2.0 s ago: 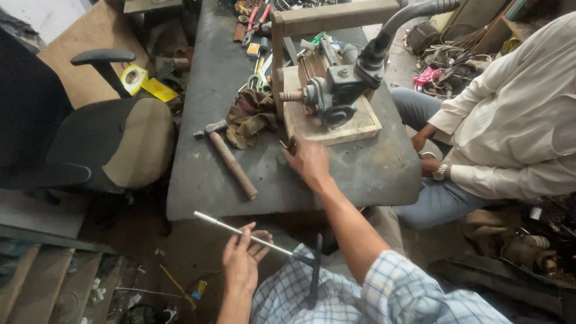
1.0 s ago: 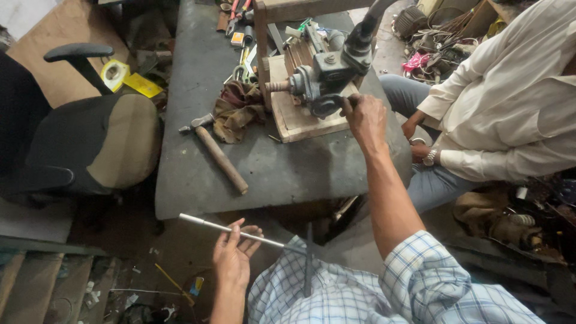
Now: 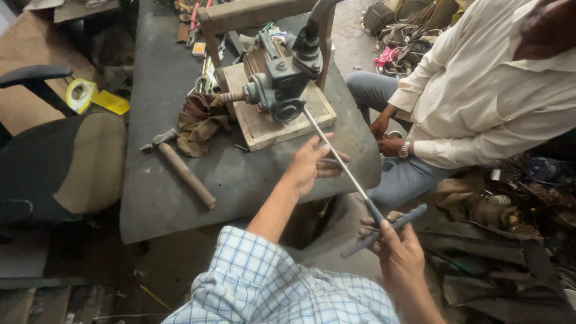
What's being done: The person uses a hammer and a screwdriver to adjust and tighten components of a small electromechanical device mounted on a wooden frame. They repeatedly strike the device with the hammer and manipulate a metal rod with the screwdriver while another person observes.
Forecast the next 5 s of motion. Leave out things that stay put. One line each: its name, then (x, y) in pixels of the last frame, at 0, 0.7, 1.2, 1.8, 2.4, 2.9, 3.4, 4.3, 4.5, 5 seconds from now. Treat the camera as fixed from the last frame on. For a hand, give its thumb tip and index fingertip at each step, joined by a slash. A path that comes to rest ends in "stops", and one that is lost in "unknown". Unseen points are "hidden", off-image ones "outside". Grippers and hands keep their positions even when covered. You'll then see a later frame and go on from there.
T-handle socket wrench: (347, 171) (337, 171) (337, 174) (340, 167) (341, 173) (343, 170) (342, 172) (267, 227) (244, 237) (238, 237)
left hand: (326, 145)/(331, 135) (324, 143)/(329, 134) (334, 156)/(342, 153) (335, 155)/(343, 147) (334, 153)/(343, 143) (335, 147)/(341, 147) (334, 147)/(339, 147) (247, 210)/(252, 203) (225, 222)/(230, 213) (221, 224)/(228, 216)
right hand: (387, 225)/(386, 217) (369, 224)/(359, 221) (383, 238)/(402, 216) (366, 225)/(371, 211) (387, 232)/(352, 244) (377, 235)/(385, 222) (378, 217)/(376, 209) (304, 110)/(308, 118) (302, 107)/(305, 117) (299, 103)/(308, 107)

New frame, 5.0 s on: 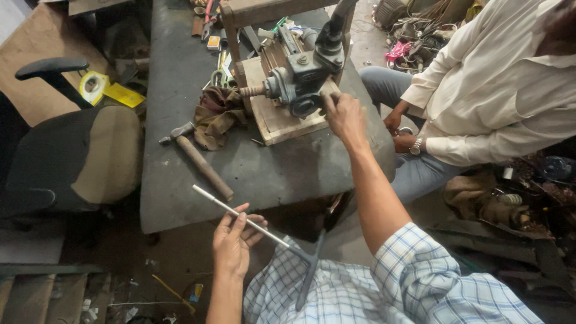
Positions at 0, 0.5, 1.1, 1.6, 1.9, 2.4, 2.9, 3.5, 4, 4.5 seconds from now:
T-handle socket wrench: (258, 227) (253, 230) (249, 229) (249, 228) (251, 231) (236, 238) (247, 236) (258, 230) (251, 233) (247, 234)
small metal bolt: hidden hidden (320, 96) (321, 101) (297, 118) (259, 145) stops
left hand: (241, 214)/(247, 206) (237, 217)/(243, 209) (235, 216)/(240, 208) (236, 216)/(240, 209) (236, 218)/(241, 211) (220, 228)/(224, 219) (229, 224)/(234, 216) (242, 215)/(247, 208) (234, 220)/(239, 213) (230, 221)/(236, 214)
right hand: (322, 92)/(329, 96) (323, 95)/(317, 107) (322, 96)/(329, 102) (323, 107)/(331, 109) (281, 141)/(288, 136) (300, 124)/(306, 125) (304, 120)/(309, 124) (304, 119)/(306, 122) (302, 119)/(301, 123) (303, 120)/(309, 120)

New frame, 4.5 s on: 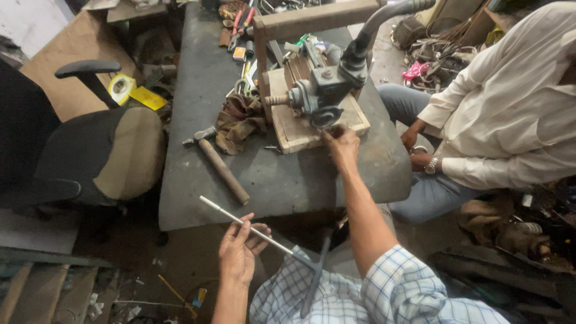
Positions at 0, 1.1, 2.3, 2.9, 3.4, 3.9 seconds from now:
T-handle socket wrench: (264, 237) (269, 217) (260, 142) (253, 142) stops
ball-peen hammer with wooden handle: (220, 167) (220, 167) (212, 160) (208, 146) (372, 138) (427, 44)
left hand: (246, 223)/(251, 217) (242, 200)/(249, 194) (251, 181)/(233, 157) (235, 186)/(228, 168) (340, 188)/(341, 160) (315, 78)/(284, 84)
right hand: (323, 130)/(329, 130) (325, 121)/(326, 128) (279, 147)/(286, 134) (320, 181)/(318, 175) (364, 146)/(355, 138) (412, 20)/(413, 8)

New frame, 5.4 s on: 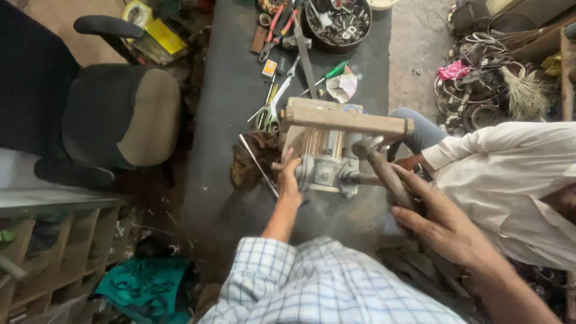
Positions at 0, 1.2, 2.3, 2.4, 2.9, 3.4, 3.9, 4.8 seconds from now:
ball-peen hammer with wooden handle: (396, 187) (349, 141) (380, 107) (355, 121) (386, 243) (407, 198) (450, 186) (400, 186)
motor pump on wooden frame: (331, 148) (331, 148) (331, 148) (331, 148) (328, 145) (329, 143) (341, 141) (350, 133)
left hand: (297, 161)/(294, 148) (289, 153)/(285, 143) (287, 152)/(286, 141) (288, 151)/(287, 141) (291, 154)/(288, 150) (311, 161)/(290, 159) stops
right hand: (394, 207)/(394, 157) (357, 180)/(368, 139) (368, 167)/(393, 125) (343, 149)/(362, 103) (403, 272)/(402, 251) (420, 212)/(412, 199) (446, 199)/(437, 203) (412, 201)/(400, 191)

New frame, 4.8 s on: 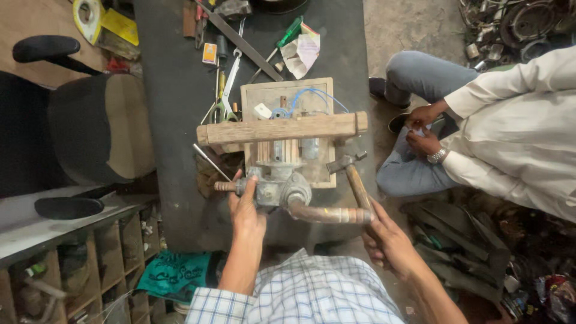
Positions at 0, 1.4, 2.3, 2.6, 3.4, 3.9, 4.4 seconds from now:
ball-peen hammer with wooden handle: (361, 196) (384, 136) (144, 196) (171, 210) (232, 10) outside hidden
motor pump on wooden frame: (284, 147) (256, 133) stops
left hand: (255, 180)/(241, 169) (237, 176)/(240, 169) (245, 152)/(247, 141) (248, 142)/(242, 132) (256, 139)/(250, 132) (258, 135)/(251, 129) (263, 134)/(255, 129)
right hand: (370, 219)/(365, 198) (421, 165)/(416, 146) (322, 154)/(297, 123) (328, 172)/(293, 142) (403, 69)/(384, 25) (380, 22)/outside (384, 46)/(348, 4)

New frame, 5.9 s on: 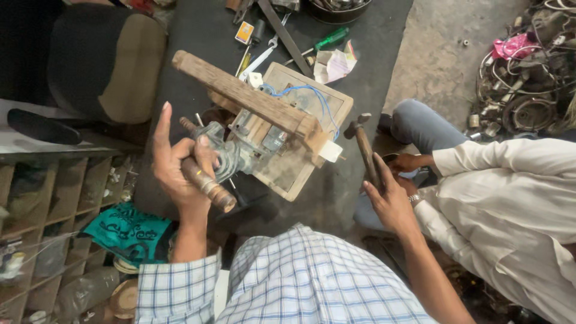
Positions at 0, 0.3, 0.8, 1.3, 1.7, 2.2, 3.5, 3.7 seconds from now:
ball-peen hammer with wooden handle: (368, 156) (368, 157) (376, 194) (342, 185) (336, 180) (322, 198) stops
motor pump on wooden frame: (268, 131) (274, 134) (282, 143) (276, 139) (264, 142) (266, 145) (258, 139) (258, 139)
short heavy hammer: outside outside outside outside outside outside (270, 11) (264, 25)
left hand: (204, 137)/(164, 106) (220, 150)/(193, 115) (281, 185)/(255, 161) (238, 153)/(238, 140) (206, 135)/(214, 132) (222, 165)/(223, 148) (181, 136)/(189, 125) (195, 163)/(200, 150)
right hand: (365, 185)/(377, 155) (368, 185)/(378, 159) (371, 222)/(380, 201) (338, 208)/(354, 183) (335, 207)/(340, 181) (347, 123)/(352, 107) (264, 28)/(258, 14) (265, 48)/(258, 29)

